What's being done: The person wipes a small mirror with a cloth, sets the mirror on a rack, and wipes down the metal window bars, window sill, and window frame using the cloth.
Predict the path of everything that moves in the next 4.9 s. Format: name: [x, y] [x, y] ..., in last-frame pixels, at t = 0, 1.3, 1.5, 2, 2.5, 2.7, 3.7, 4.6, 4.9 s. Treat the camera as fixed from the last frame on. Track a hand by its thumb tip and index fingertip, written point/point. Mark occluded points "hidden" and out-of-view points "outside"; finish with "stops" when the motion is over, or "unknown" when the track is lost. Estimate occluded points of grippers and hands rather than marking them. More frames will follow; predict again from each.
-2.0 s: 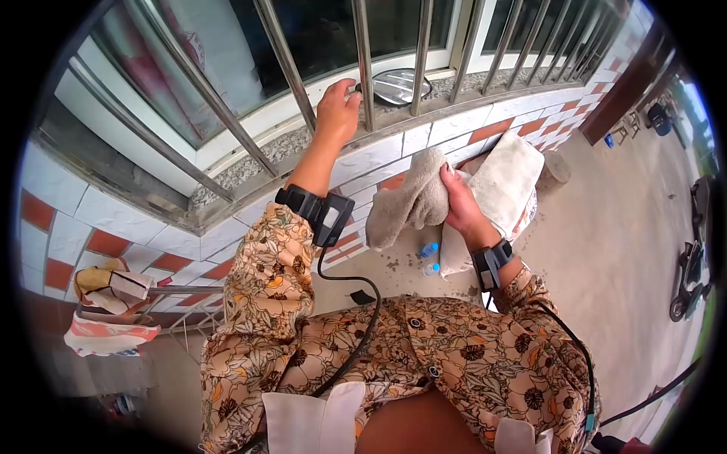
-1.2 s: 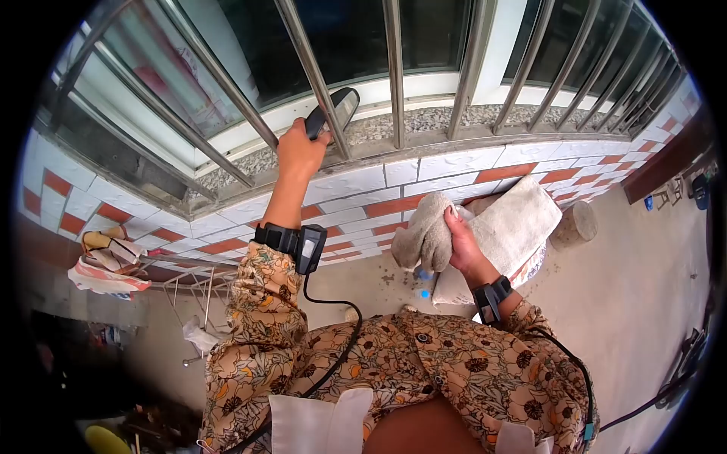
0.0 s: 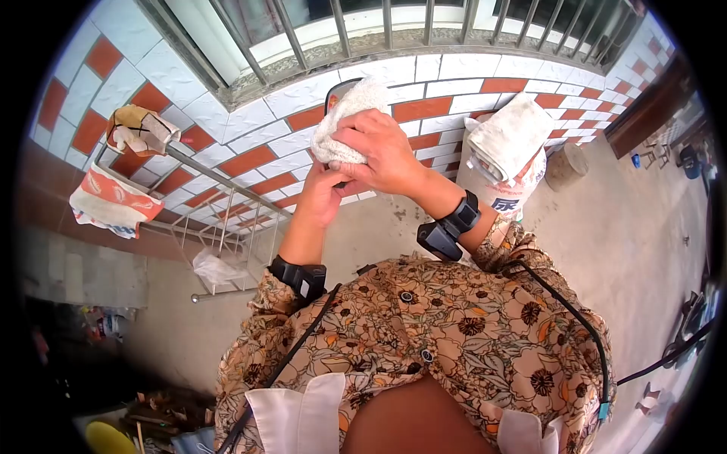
small black rear-view mirror: [338, 100] [178, 263] [185, 265] [223, 266] [241, 268] [242, 269] [211, 211] hidden hidden
beige terry cloth: [346, 123] [354, 164] [359, 173] [351, 200] [358, 180] [334, 159] [293, 83] [301, 52] [284, 69]
left hand: [349, 168]/[338, 135] [204, 262]/[179, 266] [207, 274]/[185, 268] [231, 290]/[226, 269] [235, 296]/[233, 279] [225, 297]/[220, 276] [268, 85]/[265, 79] [279, 46]/[287, 45] [275, 105]/[275, 96]
right hand: [341, 163]/[339, 132] [355, 137]/[362, 134] [356, 149]/[363, 147] [365, 162]/[373, 157] [361, 154]/[366, 153] [335, 130]/[339, 132] [354, 75]/[346, 69] [308, 57]/[310, 49] [298, 64]/[288, 50]

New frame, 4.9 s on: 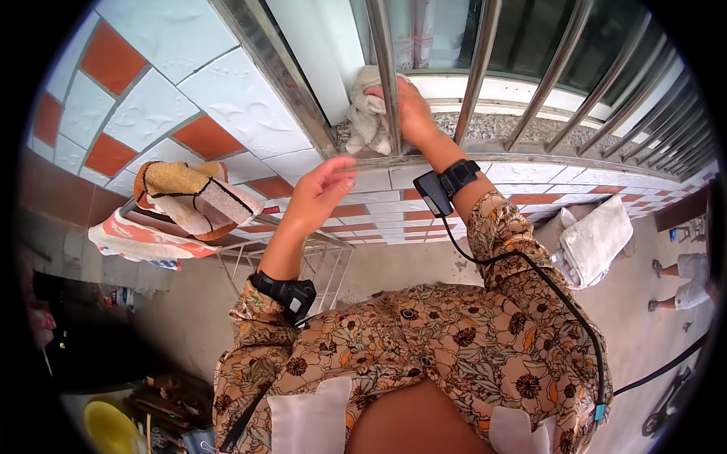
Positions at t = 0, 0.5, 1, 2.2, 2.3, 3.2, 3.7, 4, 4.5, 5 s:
beige terry cloth: [369, 111] [374, 87] [322, 12] outside [591, 16] [409, 29] [487, 112] [482, 38] [503, 135] [450, 140]
left hand: [351, 183]/[353, 161] [337, 198]/[341, 181] [302, 220]/[305, 206] [299, 226]/[303, 217] [304, 227]/[309, 219] [345, 230]/[352, 219] [366, 219]/[372, 211] [384, 206]/[390, 200] [348, 212]/[354, 205] [339, 215]/[345, 209]
right hand: [389, 107]/[378, 86] [400, 105]/[387, 72] [336, 40]/[320, 12] unknown

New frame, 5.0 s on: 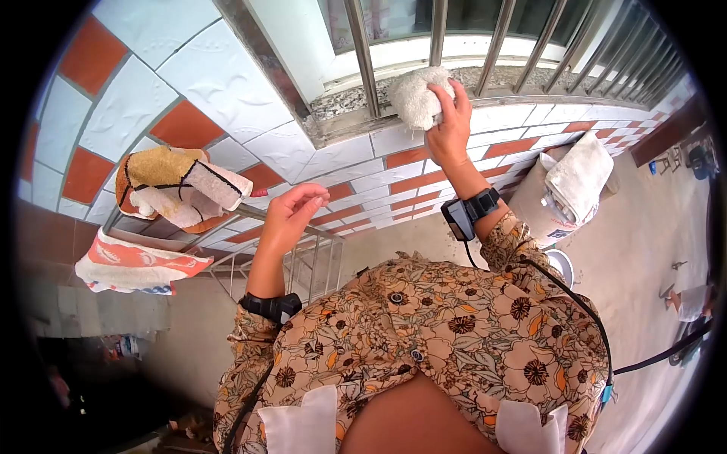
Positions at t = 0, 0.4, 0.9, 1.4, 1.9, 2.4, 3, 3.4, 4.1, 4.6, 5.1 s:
beige terry cloth: [419, 98] [400, 156] [445, 157] [509, 72] [528, 56] [511, 84] [526, 75] [504, 74] [502, 77] [496, 77] [493, 83]
left hand: [321, 200]/[326, 193] [343, 189]/[350, 183] [391, 156]/[396, 150] [471, 51]/[465, 47] [476, 60]/[463, 50] [451, 75]/[453, 51] [445, 69]/[436, 67] [489, 50]/[477, 62] [480, 108]/[480, 98] [469, 70]/[458, 49] [451, 84]/[449, 72]
right hand: [436, 117]/[428, 89] [407, 164]/[405, 130] [444, 165]/[440, 136] [512, 90]/[512, 77] [513, 79]/[520, 56] [525, 106]/[529, 87] [551, 115]/[555, 100] [548, 139]/[547, 133] [505, 74]/[502, 58] [520, 71]/[510, 63] [508, 85]/[508, 82]

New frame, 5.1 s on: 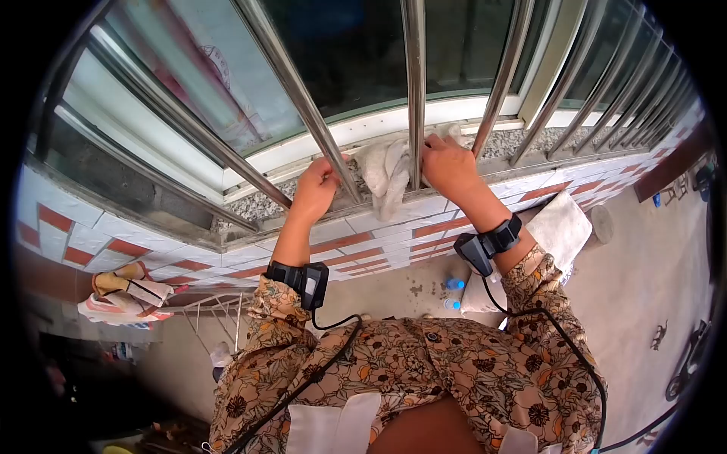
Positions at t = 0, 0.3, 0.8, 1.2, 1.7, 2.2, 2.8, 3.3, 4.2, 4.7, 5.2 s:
beige terry cloth: [389, 169] [397, 163] [399, 212] [366, 186] [382, 227] [339, 149] [438, 185] [391, 105] [392, 98] hidden hidden
left hand: [342, 177]/[344, 160] [312, 228]/[313, 211] [290, 248]/[296, 236] [292, 254]/[297, 244] [258, 270]/[263, 262] [284, 269]/[290, 260] [343, 166]/[345, 148] [334, 241]/[331, 224] [287, 274]/[290, 269] [268, 290]/[272, 282] [334, 256]/[339, 250]
right hand: [416, 165]/[421, 158] [427, 175]/[430, 158] [408, 224]/[418, 184] [369, 177]/[365, 170] [380, 246]/[390, 233] [324, 163]/[370, 131] [427, 206]/[431, 174] [411, 87]/[463, 30] [399, 107]/[443, 80] unknown

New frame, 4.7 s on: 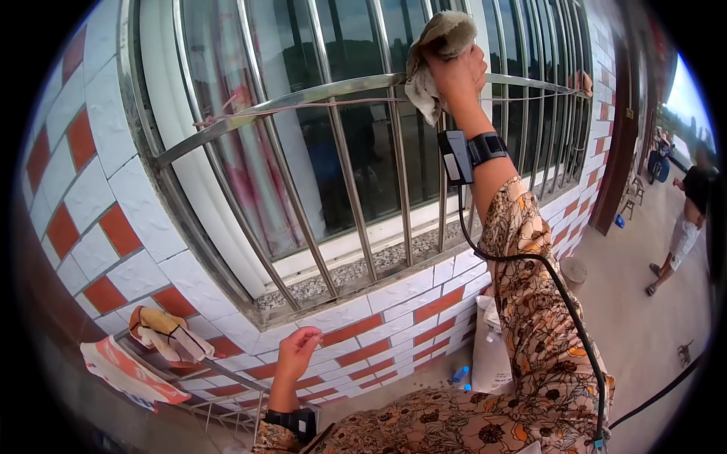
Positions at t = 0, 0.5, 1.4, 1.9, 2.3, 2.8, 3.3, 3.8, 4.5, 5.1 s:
beige terry cloth: [437, 59] [420, 78] [461, 147] [446, 99] [438, 103] [442, 97] [482, 67] [473, 72] [348, 102] [266, 130]
left hand: [319, 338]/[321, 334] [369, 305]/[371, 303] [431, 126]/[418, 120] [452, 80]/[414, 70] [442, 59]/[423, 55] [453, 81]/[418, 58] [480, 86]/[478, 62] [463, 84]/[460, 70] [325, 118]/[327, 85] [243, 273]/[227, 246]
right hand: [425, 50]/[455, 40] [408, 76]/[404, 57] [490, 89]/[481, 84] [470, 61]/[463, 51] [451, 78]/[462, 64] [439, 94]/[438, 89] [499, 65]/[499, 56] [483, 75]/[482, 66] [352, 95]/[349, 80] [288, 104]/[295, 97]

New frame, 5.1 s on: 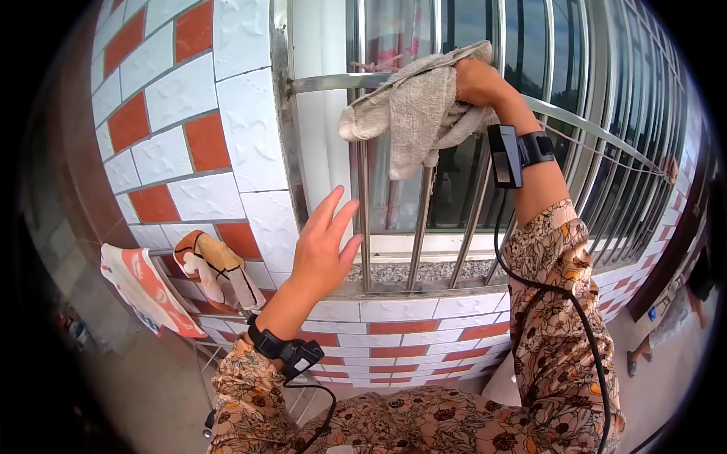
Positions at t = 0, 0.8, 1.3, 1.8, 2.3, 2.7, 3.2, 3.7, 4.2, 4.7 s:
beige terry cloth: [420, 104] [369, 128] [337, 201] [322, 240] [320, 220] [338, 261] [444, 312] [539, 271] [514, 258] [485, 258]
left hand: [355, 237]/[354, 203] [244, 305]/[234, 282] unknown
right hand: [453, 90]/[458, 87] [362, 100]/[357, 85] unknown

